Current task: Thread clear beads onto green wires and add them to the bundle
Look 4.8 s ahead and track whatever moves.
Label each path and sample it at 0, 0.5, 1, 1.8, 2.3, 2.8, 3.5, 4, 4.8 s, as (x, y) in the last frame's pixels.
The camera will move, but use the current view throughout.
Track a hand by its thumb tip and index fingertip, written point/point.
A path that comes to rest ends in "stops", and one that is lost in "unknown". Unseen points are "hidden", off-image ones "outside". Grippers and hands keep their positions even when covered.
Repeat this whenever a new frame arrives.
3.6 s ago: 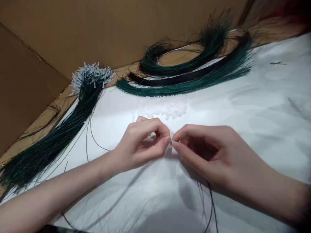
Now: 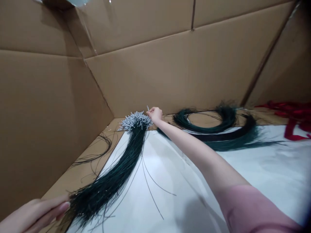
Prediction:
right hand: (147, 111)/(149, 110) (138, 116)/(139, 114) unknown

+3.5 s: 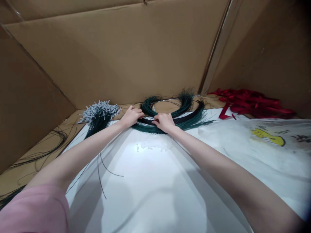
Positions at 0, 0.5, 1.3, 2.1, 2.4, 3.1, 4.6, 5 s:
thin curved green wire: hidden hidden hidden hidden hidden (156, 122) (153, 150) (146, 156)
left hand: (139, 116)/(141, 119) (138, 115)/(140, 118) (144, 114)/(144, 114) (161, 121)/(162, 116) (154, 113)/(154, 116) (146, 120)/(144, 123) (163, 134)/(160, 136) unknown

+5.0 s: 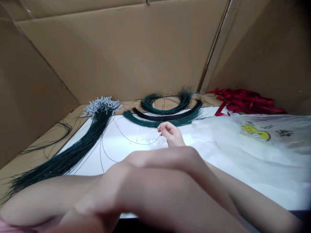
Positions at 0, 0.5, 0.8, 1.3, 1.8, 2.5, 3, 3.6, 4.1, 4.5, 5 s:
thin curved green wire: (143, 145) (143, 144) (144, 144) (149, 145) (148, 145) (149, 148) (151, 148) (152, 153) (153, 156) stops
right hand: (160, 124)/(160, 130) (159, 124)/(160, 131) (159, 124)/(159, 131) (156, 132)/(157, 137) (155, 133)/(157, 141) (162, 130)/(161, 130) (161, 131)/(162, 134) (160, 132)/(162, 136) (159, 135)/(163, 139) (158, 136)/(161, 140) (157, 137)/(160, 142)

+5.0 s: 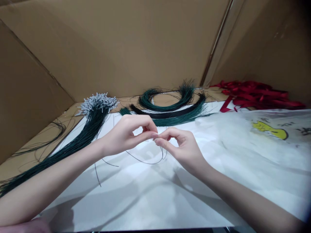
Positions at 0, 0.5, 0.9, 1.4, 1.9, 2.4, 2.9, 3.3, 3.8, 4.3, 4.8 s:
thin curved green wire: (150, 164) (153, 164) (155, 160) (150, 163) (150, 165) (154, 170) (155, 175) stops
left hand: (158, 134)/(153, 138) (161, 132)/(155, 137) (156, 134)/(153, 138) (121, 151)/(117, 152) (118, 144)/(119, 147) (152, 155)/(154, 156) (154, 157)/(155, 159) (152, 158)/(155, 158) (154, 159)/(154, 160) (155, 159)/(155, 159) (157, 162)/(154, 158)
right hand: (155, 139)/(158, 144) (157, 135)/(163, 143) (161, 141)/(163, 148) (162, 144)/(163, 149) (160, 150)/(162, 156) (159, 155)/(160, 164) (159, 156)/(162, 166) (158, 157)/(162, 167) (158, 157)/(161, 167) stops

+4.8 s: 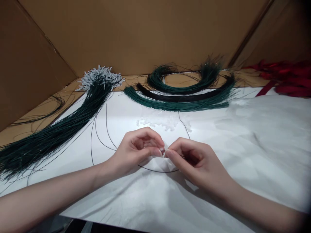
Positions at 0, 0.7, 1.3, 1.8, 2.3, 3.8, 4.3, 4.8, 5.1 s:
left hand: (165, 152)/(162, 147) (166, 155)/(162, 150) (166, 158)/(162, 152) (166, 158)/(163, 149) (166, 159)/(164, 151) (166, 159)/(165, 152) (168, 156)/(166, 154) (167, 157)/(165, 154) (166, 157)/(164, 151)
right hand: (166, 150)/(169, 163) (165, 151)/(170, 165) (166, 153)/(172, 166) (168, 155)/(175, 169) (169, 157)/(174, 169) (172, 158)/(175, 169) (171, 158)/(172, 168) stops

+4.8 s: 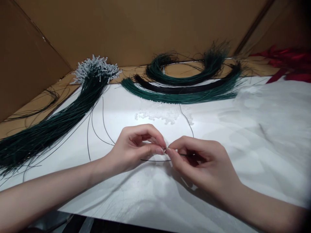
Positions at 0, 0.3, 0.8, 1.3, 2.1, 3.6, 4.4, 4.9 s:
thin curved green wire: (159, 161) (159, 161) (159, 162) (159, 161) (158, 164) (157, 167) stops
small clear bead: (165, 151) (165, 150) (164, 150) (164, 149) (164, 149) (164, 149) (164, 148) (162, 145)
left hand: (166, 152)/(164, 149) (166, 151)/(164, 145) (167, 150)/(165, 143) (165, 149)/(165, 146) (161, 147)/(163, 145) (166, 150)/(163, 148) (166, 150)/(163, 147) (164, 142)/(165, 142)
right hand: (170, 152)/(171, 163) (170, 153)/(170, 163) (171, 154)/(170, 163) (171, 155)/(170, 164) (169, 153)/(167, 162) (167, 150)/(168, 162) (167, 149)/(168, 160) (168, 146)/(168, 155)

